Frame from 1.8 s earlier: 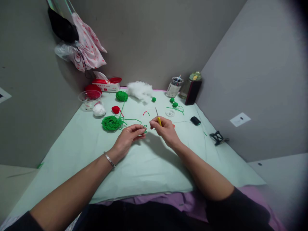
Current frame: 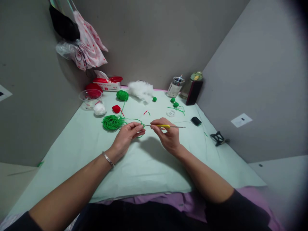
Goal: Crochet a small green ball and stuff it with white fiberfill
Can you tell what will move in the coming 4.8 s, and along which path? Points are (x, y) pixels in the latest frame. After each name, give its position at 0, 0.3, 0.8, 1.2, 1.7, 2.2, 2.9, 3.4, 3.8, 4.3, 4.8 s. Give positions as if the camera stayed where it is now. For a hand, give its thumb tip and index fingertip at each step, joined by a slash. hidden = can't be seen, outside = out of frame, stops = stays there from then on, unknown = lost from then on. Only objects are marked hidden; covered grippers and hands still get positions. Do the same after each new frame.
yellow-handled crochet hook: (165, 126) (160, 135) (165, 117) (162, 117) (162, 118) (161, 122) (172, 123) (174, 124) (170, 127) (158, 162) (173, 143)
small green crochet piece: (143, 127) (145, 127) (145, 128) (145, 128) (148, 128) (144, 134) (150, 129) (151, 129) (146, 132) (141, 139) (149, 144)
left hand: (146, 125)/(144, 128) (147, 126)/(146, 129) (147, 126)/(144, 130) (147, 125)/(145, 129) (144, 125)/(143, 126) (124, 113)/(130, 133) (153, 130)/(154, 118) (153, 131)/(151, 118) (150, 134)/(144, 116) (149, 136)/(145, 124) (153, 146)/(148, 127)
right hand: (151, 125)/(150, 127) (149, 128)/(145, 129) (155, 117)/(154, 121) (153, 120)/(151, 121) (152, 121)/(151, 122) (150, 127)/(148, 127) (155, 126)/(153, 125) (157, 126)/(155, 125) (152, 130)/(149, 129) (149, 143)/(139, 138) (159, 141)/(154, 140)

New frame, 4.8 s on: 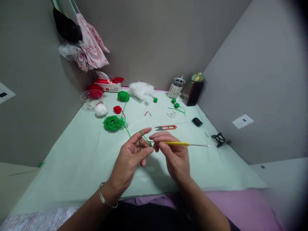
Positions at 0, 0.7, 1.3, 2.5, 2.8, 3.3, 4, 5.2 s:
yellow-handled crochet hook: (176, 144) (183, 142) (180, 147) (178, 168) (183, 147) (182, 145) (184, 147) (182, 151)
left hand: (156, 146)/(150, 128) (149, 143)/(151, 135) (154, 147)/(154, 136) (155, 149)/(152, 134) (154, 147)/(154, 137) (150, 144)/(156, 140) (156, 148)/(156, 140) (157, 149)/(155, 135)
right hand: (161, 141)/(156, 141) (166, 142)/(161, 141) (163, 144)/(160, 143) (158, 155)/(151, 151) (166, 147)/(160, 147) (168, 144)/(163, 144) (169, 144)/(164, 145) (166, 148)/(163, 147)

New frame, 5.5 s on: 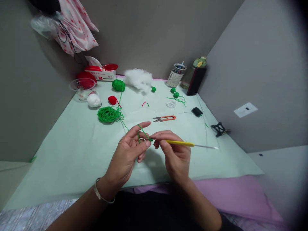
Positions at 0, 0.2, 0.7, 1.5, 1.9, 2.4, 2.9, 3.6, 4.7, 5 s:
yellow-handled crochet hook: (179, 143) (170, 165) (181, 137) (184, 146) (178, 144) (186, 141) (183, 137) (214, 156) (177, 148) (164, 170)
small green crochet piece: (150, 140) (146, 140) (149, 139) (147, 139) (151, 142) (149, 140) (148, 142) (177, 178) (152, 144) (152, 144)
left hand: (155, 141)/(151, 123) (154, 142)/(154, 128) (153, 141)/(153, 126) (153, 141)/(153, 130) (153, 140)/(156, 132) (152, 141)/(153, 130) (150, 142)/(153, 130) (167, 173)/(184, 156) (155, 144)/(154, 131) (154, 140)/(154, 129)
right hand: (158, 142)/(153, 139) (155, 146)/(149, 140) (163, 136)/(158, 136) (162, 142)/(155, 140) (160, 141)/(154, 140) (167, 139)/(161, 139) (167, 136)/(163, 137) (195, 161)/(189, 163) (159, 143)/(154, 141) (154, 148)/(148, 142)

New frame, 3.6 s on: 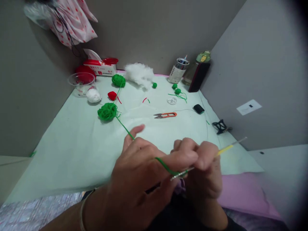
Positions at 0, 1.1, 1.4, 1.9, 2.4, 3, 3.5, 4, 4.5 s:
yellow-handled crochet hook: (219, 153) (179, 145) (164, 167) (183, 133) (188, 146) (188, 142) (184, 133) (181, 135) (181, 143)
small green crochet piece: (179, 175) (152, 140) (152, 141) (152, 142) (150, 137) (148, 135) (149, 141) (149, 138) (147, 135)
left hand: (168, 170)/(187, 153) (155, 140)/(155, 128) (154, 136)/(155, 125) (153, 138)/(155, 126) (151, 136)/(153, 126) (150, 135)/(152, 126) (150, 136)/(151, 125) (150, 136)/(151, 125) (148, 133)/(150, 126)
right hand: (198, 158)/(192, 160) (160, 139)/(155, 138) (155, 145)/(149, 138) (167, 134)/(159, 135) (162, 139)/(154, 137) (164, 138)/(158, 135) (167, 135)/(159, 136) (165, 134)/(157, 135) (160, 138)/(154, 134)

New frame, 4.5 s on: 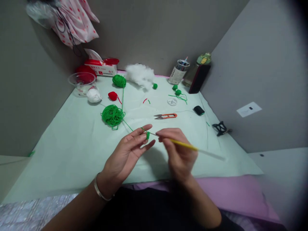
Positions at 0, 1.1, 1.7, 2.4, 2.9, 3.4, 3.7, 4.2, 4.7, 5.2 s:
yellow-handled crochet hook: (183, 144) (178, 135) (177, 145) (170, 144) (168, 145) (167, 148) (170, 140) (168, 141) stops
small green crochet piece: (148, 135) (153, 139) (151, 141) (149, 138) (148, 138) (147, 139) (152, 142) (148, 143) stops
left hand: (149, 134)/(151, 126) (150, 137)/(152, 127) (153, 140)/(151, 127) (150, 139)/(150, 129) (150, 140)/(149, 128) (148, 139)/(147, 127) (145, 140)/(148, 128) (147, 143)/(150, 126) stops
right hand: (161, 139)/(155, 134) (163, 133)/(157, 132) (157, 139)/(154, 138) (150, 140)/(151, 138) (149, 140)/(150, 140) (148, 142)/(148, 144) (150, 143)/(154, 141) (148, 143)/(152, 141) stops

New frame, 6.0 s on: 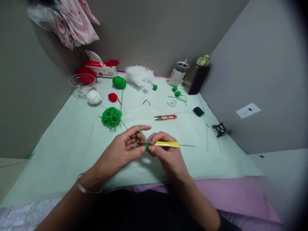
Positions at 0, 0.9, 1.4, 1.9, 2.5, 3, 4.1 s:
yellow-handled crochet hook: (167, 144) (166, 142) (166, 139) (168, 139) (172, 147) (174, 143) (187, 149)
small green crochet piece: (147, 146) (148, 146) (153, 141) (152, 140) (150, 138) (147, 140) (146, 142)
left hand: (148, 146)/(151, 129) (149, 144)/(151, 129) (150, 140)/(148, 126) (149, 136)/(148, 128) (150, 138)/(147, 126) (149, 139)/(146, 124) (148, 138)/(149, 128)
right hand: (147, 147)/(151, 146) (148, 146)/(154, 145) (156, 139)/(158, 139) (156, 139)/(159, 138) (151, 140)/(155, 141) (155, 140)/(153, 137) (161, 143)/(153, 141)

